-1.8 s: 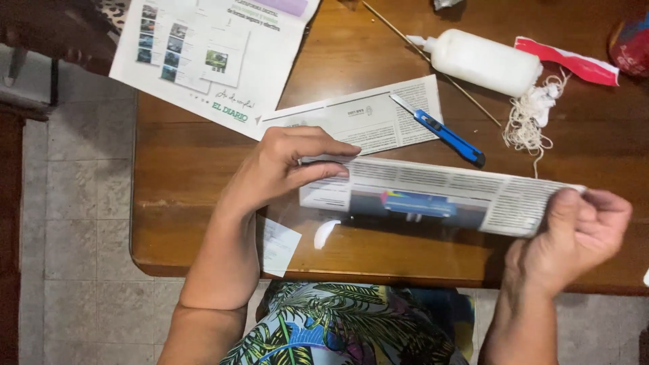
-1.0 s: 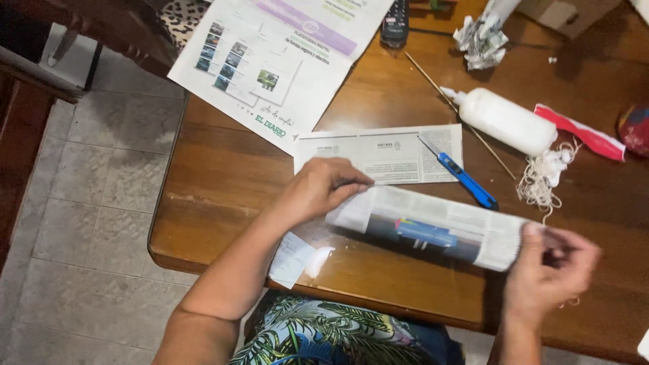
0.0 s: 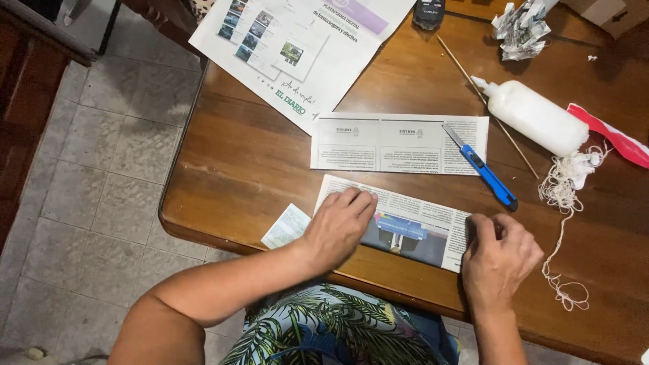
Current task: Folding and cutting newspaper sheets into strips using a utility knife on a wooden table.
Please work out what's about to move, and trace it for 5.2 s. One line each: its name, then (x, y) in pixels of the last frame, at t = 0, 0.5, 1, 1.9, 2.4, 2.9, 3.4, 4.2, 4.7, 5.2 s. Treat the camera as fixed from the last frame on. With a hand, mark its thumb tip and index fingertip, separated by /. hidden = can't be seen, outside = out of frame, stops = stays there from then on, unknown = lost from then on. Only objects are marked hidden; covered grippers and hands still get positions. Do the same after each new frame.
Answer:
left hand: (359, 217)/(375, 197) (398, 247)/(373, 193) (419, 256)/(411, 204) (424, 256)/(417, 204) (423, 255)/(415, 204) (405, 254)/(394, 245) (388, 252)/(380, 249) (336, 235)/(335, 229) (291, 218)/(291, 217) (387, 244)/(393, 208)
right hand: (481, 226)/(477, 215) (424, 253)/(473, 222) (421, 253)/(474, 217) (487, 283)/(489, 253) (434, 269)/(439, 265) (415, 260)/(431, 262) (425, 263)/(433, 263) (461, 271)/(464, 276) (461, 272)/(464, 276) (463, 273)/(469, 279)

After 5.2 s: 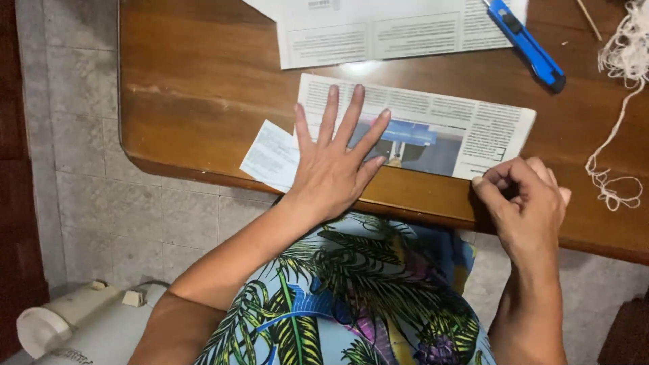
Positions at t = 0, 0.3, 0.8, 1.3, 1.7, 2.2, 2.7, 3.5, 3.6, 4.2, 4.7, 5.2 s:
folded newspaper strip with blue photo: (414, 129) (410, 129) (400, 138) (405, 140) (401, 139) (402, 140) (416, 137) (411, 130) (414, 132) (412, 132) (409, 138) (407, 139)
blue utility knife: (523, 41) (523, 41) (523, 41) (526, 35) (581, 74) (572, 103) (616, 172) (557, 193) (553, 195) (500, 200) (454, 190) (456, 190)
left hand: (384, 158)/(389, 111) (382, 157)/(388, 111) (391, 154)/(388, 124) (487, 128)/(490, 84) (480, 130)/(481, 98) (480, 134)/(491, 95) (479, 156)/(475, 148) (484, 164)/(520, 153) (486, 164)/(527, 149) (488, 161)/(528, 147) (481, 165)/(520, 147) (462, 165)/(467, 158)
right hand: (479, 182)/(486, 188) (504, 188)/(512, 196) (521, 181)/(527, 183) (534, 66)/(565, 31) (573, 111)/(585, 99) (556, 147)/(542, 154) (608, 185)/(628, 164) (556, 199)/(560, 184) (555, 201)/(558, 186) (506, 205)/(511, 191) (460, 201)/(466, 186) (464, 198)/(466, 183)

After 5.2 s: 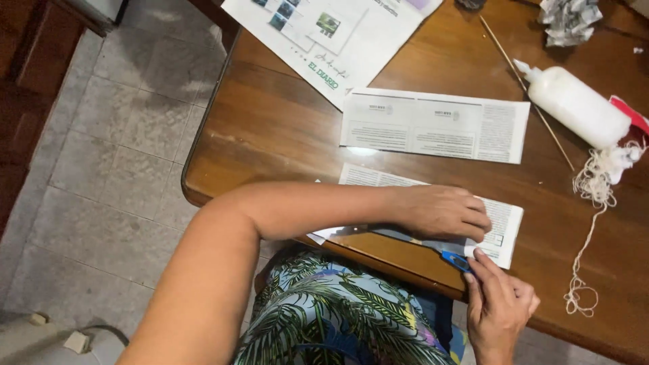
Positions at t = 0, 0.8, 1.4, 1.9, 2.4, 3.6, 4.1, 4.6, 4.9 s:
folded newspaper strip with blue photo: (426, 215) (431, 214) (437, 211) (438, 212) (420, 212) (416, 113) (417, 109) (414, 62) (389, 2)
blue utility knife: (462, 265) (465, 264) (407, 249) (368, 238) (555, 247) (546, 237) (558, 258) stops
newspaper strip with black-and-white notices: (434, 125) (434, 125) (434, 125) (434, 125) (434, 125) (434, 125) (434, 125) (495, 108) (485, 108)
large El Diario newspaper sheet: (335, 25) (335, 25) (335, 25) (335, 25) (335, 25) (335, 25) outside (377, 39) (421, 102)
left hand: (472, 242)/(475, 238) (431, 221)/(439, 223) (436, 220)/(438, 221) (437, 222)/(449, 214) (415, 225)/(424, 179) (419, 68)/(421, 36) (383, 47)/(382, 43) unknown
right hand: (468, 273)/(471, 260) (467, 268)/(472, 257) (410, 249)/(414, 238) (381, 239)/(381, 229) (557, 254)/(567, 250) (528, 239)/(554, 225) (407, 154)/(401, 132) (398, 108)/(396, 85) (413, 92)/(433, 52)

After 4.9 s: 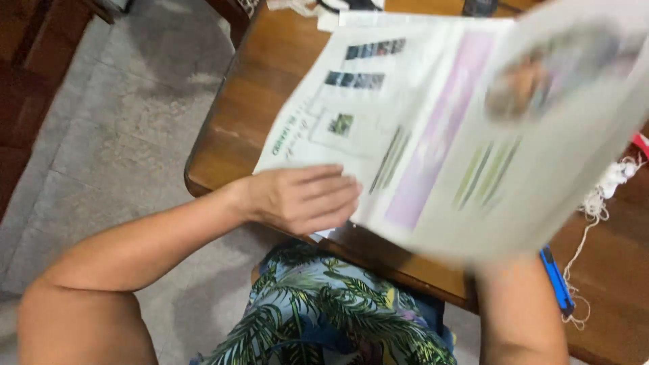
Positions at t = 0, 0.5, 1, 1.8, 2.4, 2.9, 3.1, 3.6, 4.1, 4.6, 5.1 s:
folded newspaper strip with blue photo: (406, 17) (427, 73) stops
newspaper strip with black-and-white notices: (493, 126) (479, 126) stops
large El Diario newspaper sheet: (436, 127) (423, 191) (397, 181) (456, 275) (428, 259) (438, 210) (438, 206) (436, 199) (428, 210) (416, 215) (421, 216)
left hand: (345, 211)/(357, 200) (336, 223)/(339, 220) (293, 181)/(314, 170) (328, 268)/(329, 250) (334, 262)/(341, 244) (360, 208)/(359, 191) (356, 195)/(352, 190) (348, 187)/(354, 162) (342, 193)/(354, 169) stops
right hand: (425, 108)/(446, 70) (559, 157)/(519, 143) (480, 164)/(474, 133) (569, 316)/(556, 296) (477, 315)/(485, 321) (499, 262)/(504, 247) (494, 251)/(507, 248) (489, 241)/(500, 223) (489, 244)/(501, 225) (492, 238)/(501, 220) (489, 238)/(504, 221)

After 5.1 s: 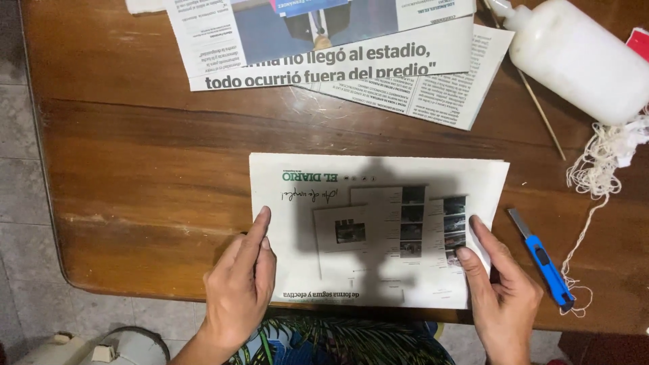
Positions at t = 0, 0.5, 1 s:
left hand: (262, 243)/(264, 216) (261, 245)/(264, 217) (271, 241)/(278, 220)

